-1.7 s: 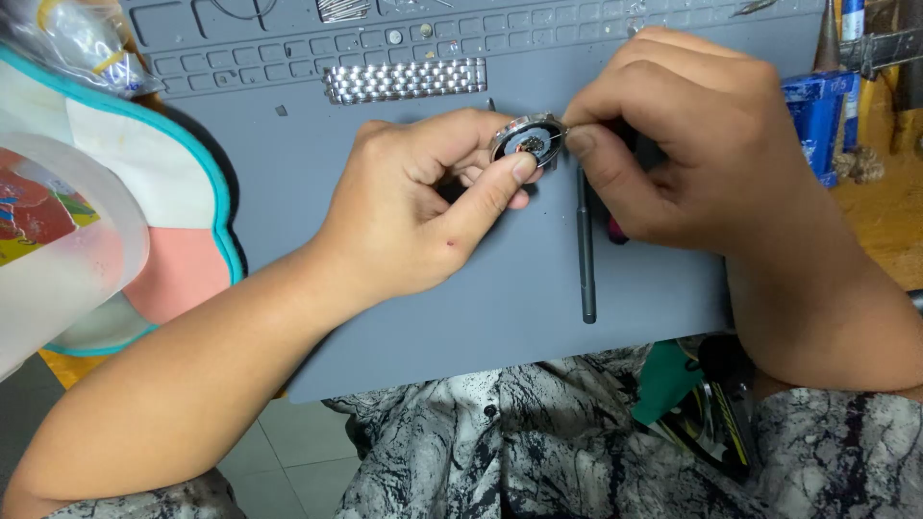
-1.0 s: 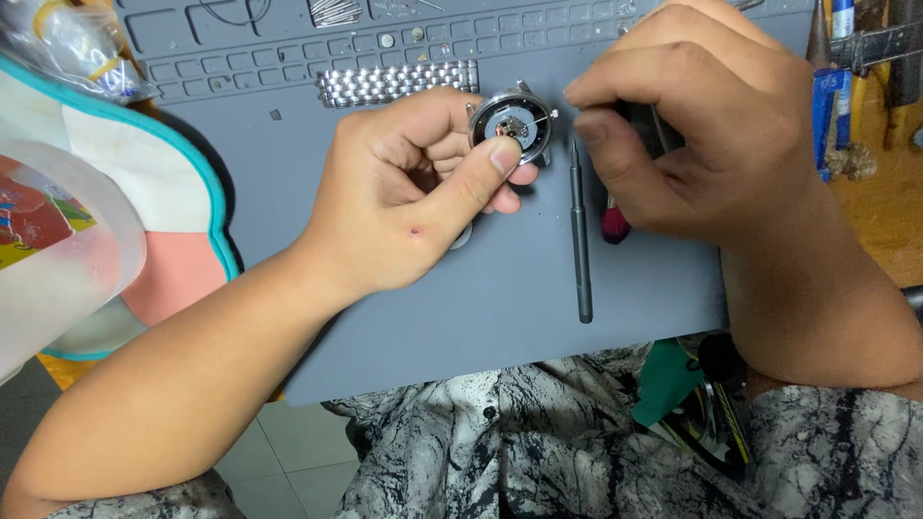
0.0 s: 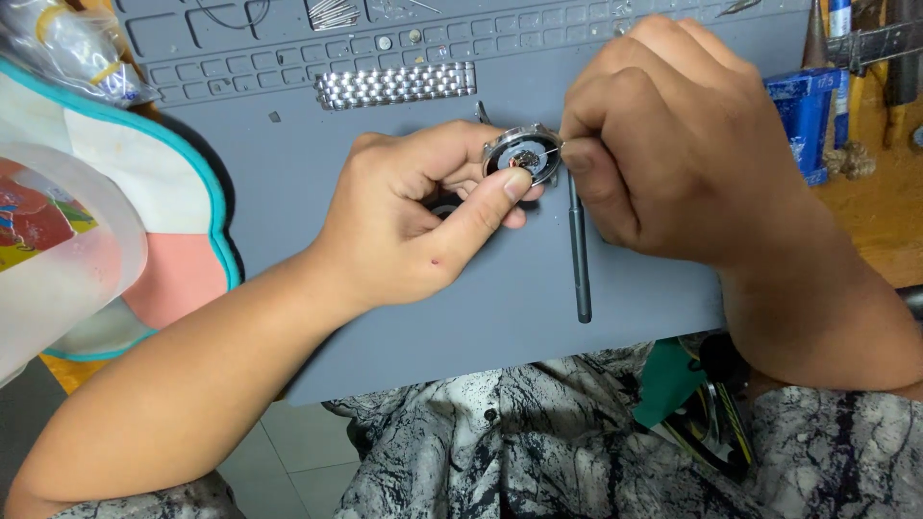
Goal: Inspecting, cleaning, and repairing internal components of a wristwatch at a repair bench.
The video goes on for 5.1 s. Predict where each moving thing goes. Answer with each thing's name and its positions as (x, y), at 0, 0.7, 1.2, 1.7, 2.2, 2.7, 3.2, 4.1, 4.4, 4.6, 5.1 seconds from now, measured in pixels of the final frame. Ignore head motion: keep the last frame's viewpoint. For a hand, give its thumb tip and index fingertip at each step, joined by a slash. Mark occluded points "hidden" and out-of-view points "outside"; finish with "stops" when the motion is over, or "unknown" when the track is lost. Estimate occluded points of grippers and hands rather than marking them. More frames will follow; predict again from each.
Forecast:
steel wristwatch case with dark dial: (521, 156) (519, 132) (522, 136) (531, 153) (523, 141) (523, 138) (522, 136) (519, 134) (519, 129) (527, 130) (529, 127)
left hand: (519, 182)/(528, 175) (499, 164)/(506, 79) (519, 175)/(516, 92) (528, 187)/(520, 109) (521, 177)/(508, 96) (523, 179)/(509, 99) (520, 173)/(506, 93) (516, 170)/(501, 90) (520, 171)/(501, 86) (510, 181)/(507, 82) (519, 175)/(501, 69)
right hand: (563, 117)/(584, 134) (547, 161)/(576, 101) (566, 171)/(583, 132) (575, 195)/(579, 157) (573, 172)/(567, 134) (574, 146)/(580, 143) (567, 139)/(572, 150) (567, 139)/(572, 141) (559, 137)/(574, 137) (573, 133)/(583, 134) (571, 129)/(585, 123)

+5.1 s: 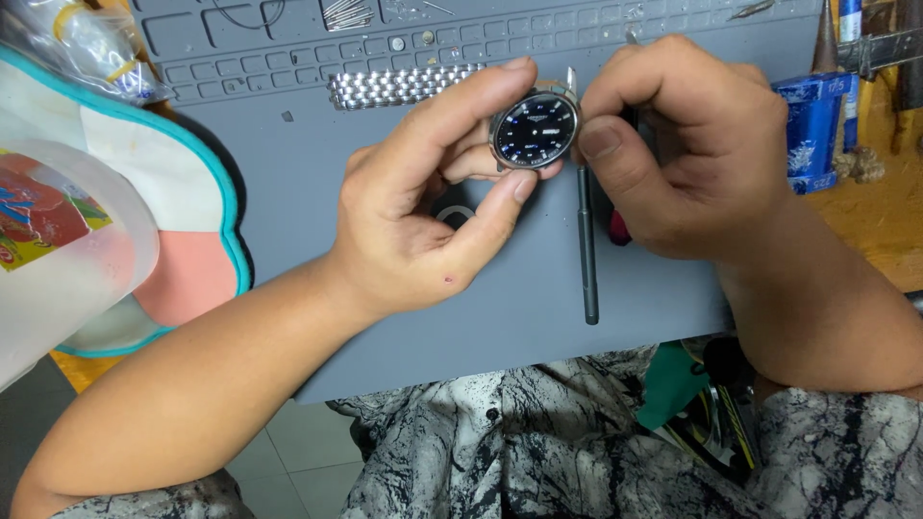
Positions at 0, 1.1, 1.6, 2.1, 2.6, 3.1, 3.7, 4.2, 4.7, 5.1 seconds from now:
left hand: (525, 176)/(507, 70) (521, 178)/(505, 88) (525, 176)/(503, 92) (522, 178)/(505, 88) (521, 178)/(498, 89) (521, 180)/(499, 92) stops

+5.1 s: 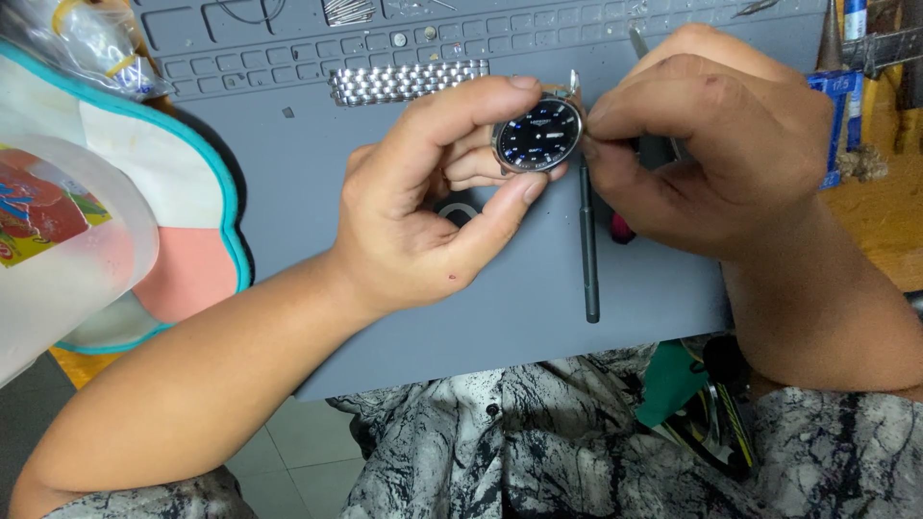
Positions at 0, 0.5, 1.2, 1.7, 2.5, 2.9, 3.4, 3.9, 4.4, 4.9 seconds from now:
steel wristwatch case with dark dial: (539, 134) (541, 134) (541, 135) (544, 136) (562, 150) (545, 128) (546, 133) stops
left hand: (534, 179)/(514, 90) (536, 178)/(517, 89) (535, 180)/(515, 90) (536, 178)/(518, 97) (549, 203)/(541, 102) (536, 178)/(516, 79) (538, 180)/(519, 82) (535, 180)/(521, 89) (537, 180)/(524, 89) (537, 179)/(528, 95)
right hand: (581, 118)/(599, 128) (586, 123)/(599, 128) (586, 123)/(604, 114) (604, 129)/(598, 109) (614, 164)/(599, 145) (605, 136)/(598, 114) (597, 137)/(591, 121) (594, 135)/(597, 119) (590, 133)/(597, 124) (596, 136)/(598, 133)

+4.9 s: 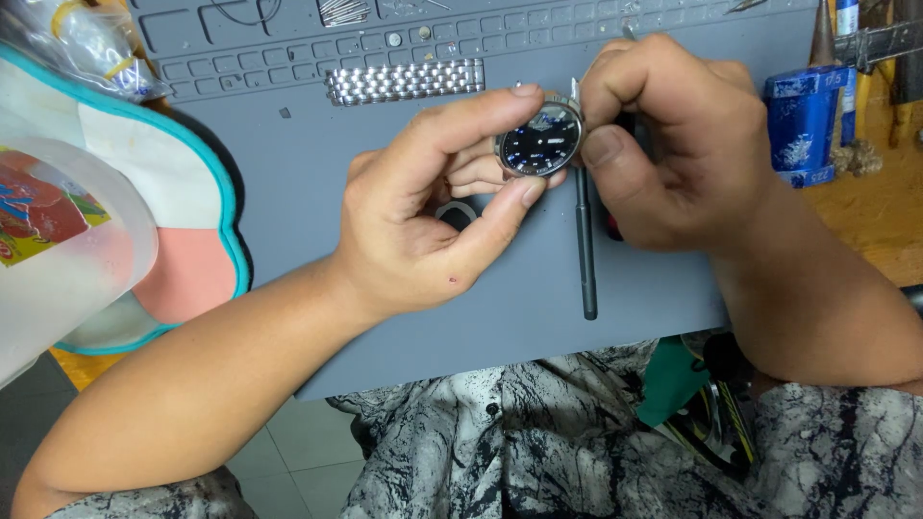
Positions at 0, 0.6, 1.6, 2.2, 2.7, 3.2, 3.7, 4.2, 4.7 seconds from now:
right hand: (588, 136)/(589, 133) (585, 135)/(583, 142) (577, 122)/(594, 113) (587, 140)/(591, 141) (591, 133)/(592, 150) (593, 146)/(582, 127) (578, 137)/(595, 121) (590, 132)/(583, 145) (588, 147)/(590, 134)

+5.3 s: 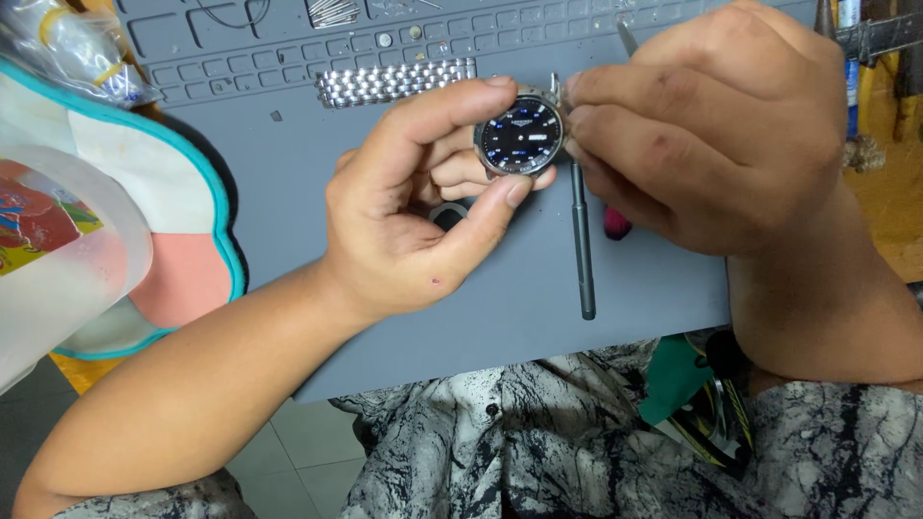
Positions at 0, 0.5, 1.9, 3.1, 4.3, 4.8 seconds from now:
steel wristwatch case with dark dial: (521, 134) (535, 149) (532, 145) (533, 146) (527, 135) (526, 135)
left hand: (519, 183)/(492, 95) (530, 197)/(512, 107) (524, 189)/(509, 103) (525, 188)/(508, 111) (522, 180)/(502, 91) (524, 180)/(504, 91)
right hand: (555, 125)/(581, 136) (579, 177)/(601, 145) (590, 138)/(595, 137) (591, 145)/(594, 157) (575, 144)/(581, 132) (572, 140)/(591, 128)

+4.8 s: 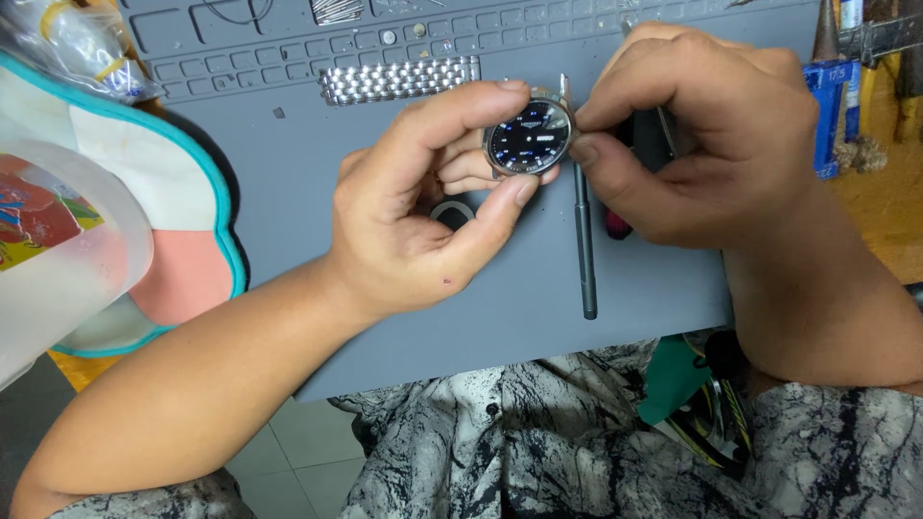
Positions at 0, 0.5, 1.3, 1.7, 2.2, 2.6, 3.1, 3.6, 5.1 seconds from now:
right hand: (574, 141)/(593, 128) (573, 138)/(589, 132) (553, 132)/(589, 143) (559, 135)/(585, 113) (556, 125)/(583, 121) (549, 126)/(583, 133) (570, 99)/(596, 106) (562, 124)/(583, 129) (567, 139)/(591, 114)

